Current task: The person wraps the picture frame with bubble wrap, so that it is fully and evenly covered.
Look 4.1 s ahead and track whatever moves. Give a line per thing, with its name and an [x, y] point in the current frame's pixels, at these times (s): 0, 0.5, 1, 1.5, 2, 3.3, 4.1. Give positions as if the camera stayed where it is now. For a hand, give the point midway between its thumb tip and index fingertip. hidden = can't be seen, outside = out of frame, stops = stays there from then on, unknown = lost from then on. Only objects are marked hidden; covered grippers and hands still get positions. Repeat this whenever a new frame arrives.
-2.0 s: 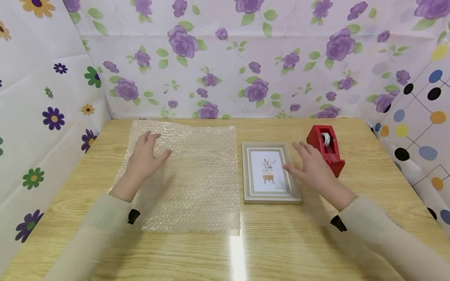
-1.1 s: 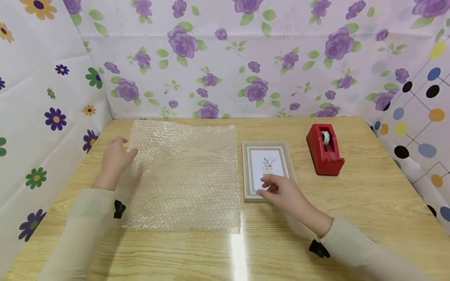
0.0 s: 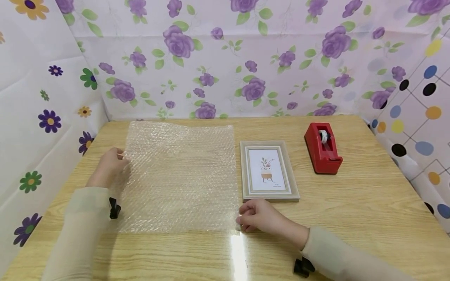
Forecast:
clear bubble wrap sheet: [179, 176] [178, 175] [179, 175] [179, 176] [183, 178] [188, 178] [188, 179]
left hand: [125, 156] [123, 159] [123, 162] [122, 165] [122, 173] [121, 168] [123, 183]
right hand: [235, 214] [235, 213] [240, 204] [247, 191] [251, 183] [263, 163] [263, 153]

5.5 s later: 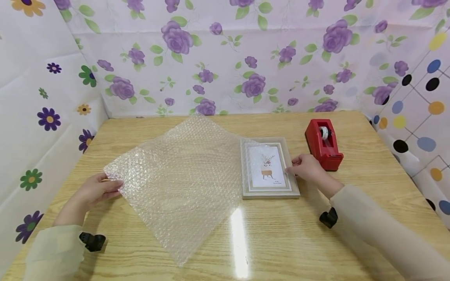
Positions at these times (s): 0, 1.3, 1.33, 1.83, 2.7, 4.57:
clear bubble wrap sheet: [188, 176] [188, 176] [188, 176] [188, 175] [189, 175] [208, 173]
beige picture frame with plant print: [268, 167] [270, 167] [269, 167] [270, 166] [282, 167] [296, 148]
left hand: [123, 179] [120, 177] [119, 176] [113, 170] [114, 170] [134, 169]
right hand: [284, 166] [286, 165] [287, 165] [286, 163] [301, 160] [321, 146]

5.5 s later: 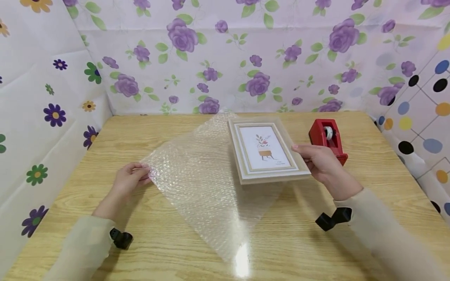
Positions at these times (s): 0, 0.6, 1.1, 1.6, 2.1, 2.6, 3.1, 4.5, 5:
beige picture frame with plant print: [265, 148] [249, 152] [242, 152] [240, 157] [237, 160] [235, 160] [235, 162] [236, 168] [236, 168]
left hand: [149, 167] [154, 169] [155, 170] [157, 172] [158, 173] [159, 173] [157, 172] [211, 212] [212, 207]
right hand: [287, 147] [271, 151] [262, 153] [259, 156] [258, 159] [257, 160] [255, 163] [260, 208] [260, 205]

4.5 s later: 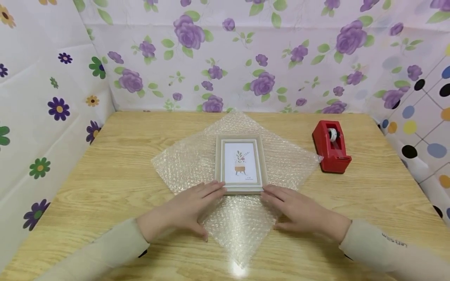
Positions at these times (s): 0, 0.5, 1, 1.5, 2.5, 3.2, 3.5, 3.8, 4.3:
left hand: [214, 211] [215, 206] [214, 201] [214, 197] [215, 188] [225, 204] [225, 207] [226, 207] [230, 206]
right hand: [263, 208] [263, 204] [265, 203] [263, 199] [263, 188] [263, 188] [262, 188] [263, 187] [262, 181]

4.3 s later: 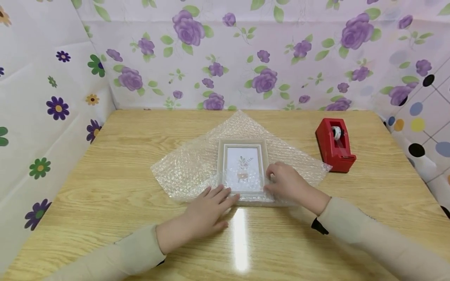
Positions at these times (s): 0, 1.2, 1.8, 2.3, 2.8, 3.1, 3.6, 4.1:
right hand: [264, 181] [254, 130] [251, 124] [243, 127] [247, 135] [248, 145] [248, 151] [240, 163]

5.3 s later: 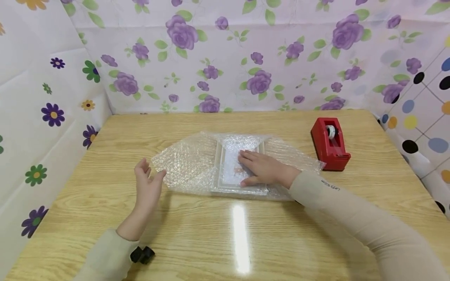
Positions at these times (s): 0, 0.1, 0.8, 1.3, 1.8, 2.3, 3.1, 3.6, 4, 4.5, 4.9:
clear bubble wrap sheet: [236, 165] [236, 165] [237, 165] [237, 165] [239, 164] [246, 165] [251, 166] stops
left hand: [154, 164] [151, 167] [172, 178] [181, 174] [187, 171] [197, 170] [213, 170] [215, 172] [218, 173] [217, 154] [215, 153]

